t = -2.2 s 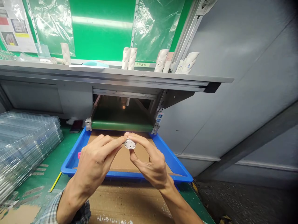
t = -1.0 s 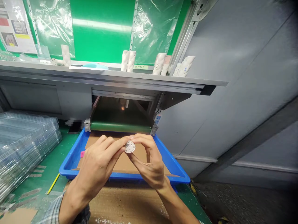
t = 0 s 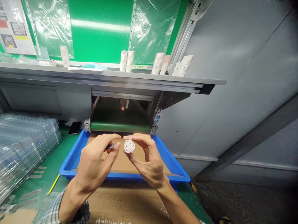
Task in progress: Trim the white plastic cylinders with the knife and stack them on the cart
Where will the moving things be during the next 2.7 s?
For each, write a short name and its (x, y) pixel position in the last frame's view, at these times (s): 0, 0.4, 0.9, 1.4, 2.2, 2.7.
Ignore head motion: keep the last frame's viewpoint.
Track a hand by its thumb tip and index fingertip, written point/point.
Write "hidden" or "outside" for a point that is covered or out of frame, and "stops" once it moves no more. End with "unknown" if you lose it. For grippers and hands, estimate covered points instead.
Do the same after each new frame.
white plastic cylinder: (129, 146) (122, 140) (133, 143) (129, 140) (129, 150) (129, 150)
pink-handled craft knife: (109, 147) (111, 161) (109, 160) (117, 142) (118, 150) (120, 151)
left hand: (118, 144)/(122, 138) (123, 150)/(124, 139) (120, 149)/(118, 146) (116, 143)/(114, 147) (133, 153)/(116, 158) (132, 154)/(115, 160)
right hand: (126, 150)/(131, 138) (128, 145)/(130, 128) (134, 140)/(126, 131) (125, 146)/(126, 135) (126, 148)/(126, 143) (127, 152)/(127, 142)

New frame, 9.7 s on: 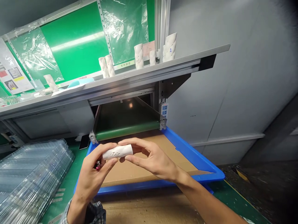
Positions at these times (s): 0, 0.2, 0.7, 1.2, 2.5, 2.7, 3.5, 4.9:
pink-handled craft knife: (98, 166) (97, 167) (100, 170) (100, 171) (100, 173) (100, 173) (100, 174) (77, 180)
white plastic cylinder: (117, 152) (117, 153) (120, 155) stops
left hand: (117, 156)/(115, 146) (117, 157)/(115, 148) (117, 161)/(119, 149) (117, 161)/(121, 149) (117, 161)/(119, 150) (117, 162)/(119, 151) (117, 161)/(120, 151) (121, 160)/(117, 151)
right hand: (124, 158)/(118, 144) (126, 158)/(117, 145) (133, 154)/(117, 147) (133, 154)/(118, 149) (134, 155)/(119, 148) (134, 155)/(118, 146) (134, 155)/(119, 147) (129, 157)/(120, 150)

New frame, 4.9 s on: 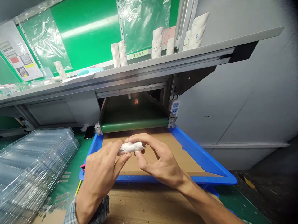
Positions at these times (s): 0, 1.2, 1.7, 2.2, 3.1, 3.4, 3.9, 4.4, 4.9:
pink-handled craft knife: (84, 166) (109, 156) (107, 157) (107, 157) (102, 159) (100, 160) (102, 160) stops
white plastic cylinder: (131, 147) (128, 144) (128, 144) (129, 144) (128, 150) stops
left hand: (128, 153)/(124, 143) (124, 148)/(126, 138) (122, 147)/(123, 140) (121, 148)/(123, 139) (130, 155)/(118, 156) (129, 154)/(118, 159) (126, 153)/(118, 160) (129, 154)/(118, 159) (129, 154)/(120, 160)
right hand: (137, 150)/(129, 142) (133, 147)/(129, 137) (133, 150)/(130, 132) (134, 147)/(130, 134) (130, 154)/(122, 145) (130, 154)/(121, 146) (131, 153)/(119, 143) (130, 155)/(122, 144) (129, 155)/(122, 144)

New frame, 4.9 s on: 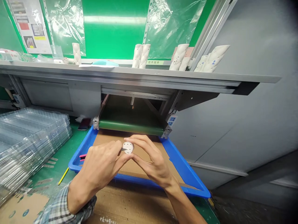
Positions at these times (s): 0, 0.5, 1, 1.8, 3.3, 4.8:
pink-handled craft knife: (102, 153) (102, 153) (103, 154) (90, 161) (90, 156) (99, 161)
white plastic cylinder: (128, 147) (129, 148) (130, 149) (133, 149) (137, 148) (132, 148)
left hand: (131, 152)/(118, 156) (130, 150)/(119, 154) (132, 153)/(119, 157) (134, 154)/(126, 158) (130, 152)/(138, 140) (123, 152)/(126, 143)
right hand: (130, 153)/(126, 140) (129, 151)/(129, 141) (130, 151)/(132, 144) (132, 151)/(136, 145) (134, 148)/(138, 143) (134, 145)/(131, 144)

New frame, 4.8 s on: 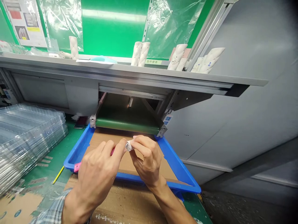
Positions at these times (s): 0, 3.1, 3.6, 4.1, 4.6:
pink-handled craft knife: (95, 159) hidden (105, 162) (107, 163) (100, 157)
white plastic cylinder: (130, 101) (130, 101) (130, 101) (114, 107) (100, 111)

